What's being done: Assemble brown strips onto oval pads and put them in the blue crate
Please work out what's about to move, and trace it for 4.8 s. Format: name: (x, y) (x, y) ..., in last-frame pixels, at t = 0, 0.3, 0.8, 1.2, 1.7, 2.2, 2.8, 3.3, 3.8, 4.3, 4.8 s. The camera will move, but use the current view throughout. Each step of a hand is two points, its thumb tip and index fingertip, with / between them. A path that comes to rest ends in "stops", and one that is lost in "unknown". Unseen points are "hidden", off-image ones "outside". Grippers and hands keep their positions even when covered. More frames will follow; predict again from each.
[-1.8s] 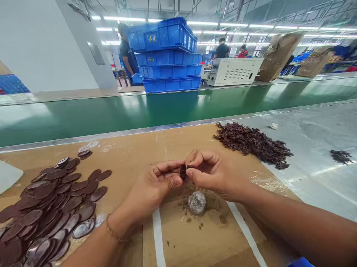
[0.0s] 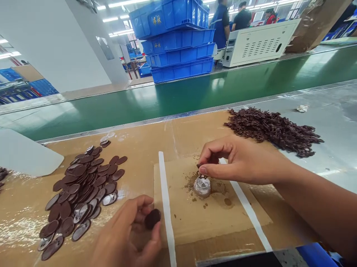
brown oval pad: (152, 219) (153, 199) (152, 189) (148, 187) (142, 185) (146, 181) (153, 168) (177, 139) (189, 152) (190, 154) (191, 156)
small brown strip: (201, 171) (203, 165) (205, 160) (206, 155) (202, 170) (200, 172) (203, 173) (217, 147) (197, 145) (193, 149) (192, 152)
left hand: (159, 218)/(154, 204) (150, 200)/(146, 190) (148, 183)/(145, 167) (156, 184)/(158, 186) (146, 174)/(141, 173) (145, 180)/(146, 171) (160, 172)/(152, 157) (183, 145)/(179, 131) (192, 155)/(191, 140) (194, 158)/(192, 143) (195, 159)/(195, 146)
right hand: (202, 171)/(204, 173) (201, 167)/(205, 166) (203, 162)/(207, 162) (204, 156)/(207, 158) (202, 169)/(204, 173) (201, 175)/(203, 178) (207, 176)/(207, 179) (210, 141)/(215, 145) (200, 145)/(199, 145) (195, 150)/(194, 150) (193, 154)/(192, 152)

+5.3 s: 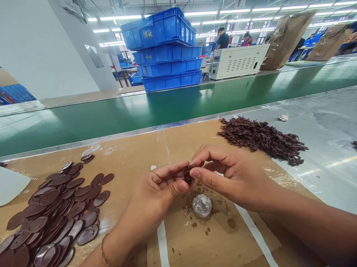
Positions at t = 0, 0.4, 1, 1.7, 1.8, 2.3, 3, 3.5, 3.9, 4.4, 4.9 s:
brown oval pad: (188, 175) (187, 180) (188, 179) (187, 175) (187, 175) (188, 177) (186, 181) (187, 185) (186, 184) (185, 180) (182, 180)
left hand: (194, 179)/(194, 162) (194, 181)/(197, 164) (196, 182)/(196, 166) (196, 182)/(195, 170) (196, 182)/(194, 170) (193, 184)/(191, 169) (192, 188)/(194, 179) (192, 188)/(196, 181) (193, 188)/(196, 179) (192, 186)/(194, 173) (189, 181)/(185, 174)
right hand: (190, 175)/(191, 174) (188, 175)/(192, 177) (186, 169)/(188, 176) (189, 173)/(185, 175) (188, 174)/(187, 177) (189, 176)/(187, 180) (187, 182)/(191, 189) (187, 184)/(196, 192) (185, 181)/(191, 185) (184, 177)/(191, 186) (176, 182)/(195, 183)

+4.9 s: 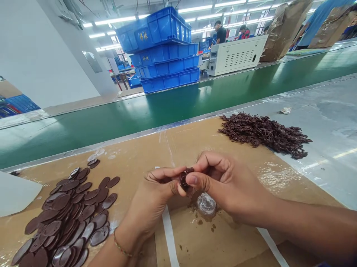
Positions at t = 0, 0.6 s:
left hand: (192, 180)/(188, 174) (189, 174)/(181, 170)

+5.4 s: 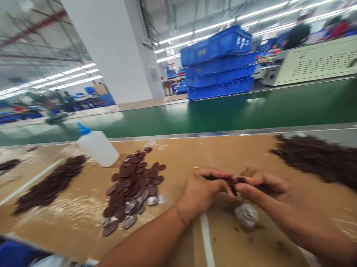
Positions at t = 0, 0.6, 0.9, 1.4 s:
right hand: (237, 190)/(243, 196) (240, 185)/(251, 194) stops

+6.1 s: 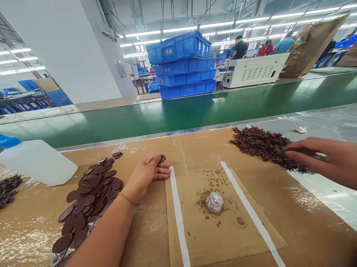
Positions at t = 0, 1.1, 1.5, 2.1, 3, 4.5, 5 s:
brown oval pad: (161, 159) (162, 156) (163, 157) (167, 156) (169, 156) (205, 179) (206, 180)
small brown strip: hidden (212, 189) (213, 184) (210, 193) (214, 191) (213, 176) (210, 177)
left hand: (162, 155)/(166, 160) (169, 154)/(164, 150) (171, 155)/(166, 153) (175, 159)/(169, 149) (177, 162)/(170, 150) (212, 189)/(208, 171) (216, 189)/(210, 172)
right hand: (271, 152)/(271, 151) (211, 189)/(212, 191) (213, 186)/(214, 187) (211, 197)/(213, 198) (216, 194)/(219, 197) (214, 176)/(216, 174) (212, 179)/(212, 176)

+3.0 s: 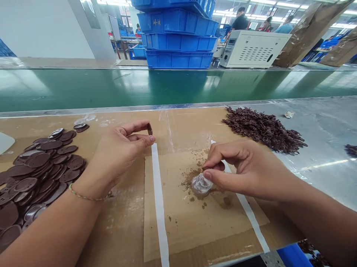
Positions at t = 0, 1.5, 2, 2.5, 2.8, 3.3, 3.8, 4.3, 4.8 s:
brown oval pad: (150, 129) (195, 157) (197, 158) (196, 158) (196, 157) (197, 161) stops
small brown strip: (203, 172) (208, 152) (203, 155) (198, 156) (198, 156) (200, 155) stops
left hand: (160, 137)/(152, 123) (203, 169)/(199, 147) (210, 170)/(201, 148) (212, 169)/(204, 149) (211, 168)/(205, 148) (209, 172)/(205, 153) (214, 172)/(207, 155) stops
right hand: (205, 175)/(209, 179) (210, 152)/(212, 150) (205, 156)/(205, 153) (201, 160)/(209, 164) stops

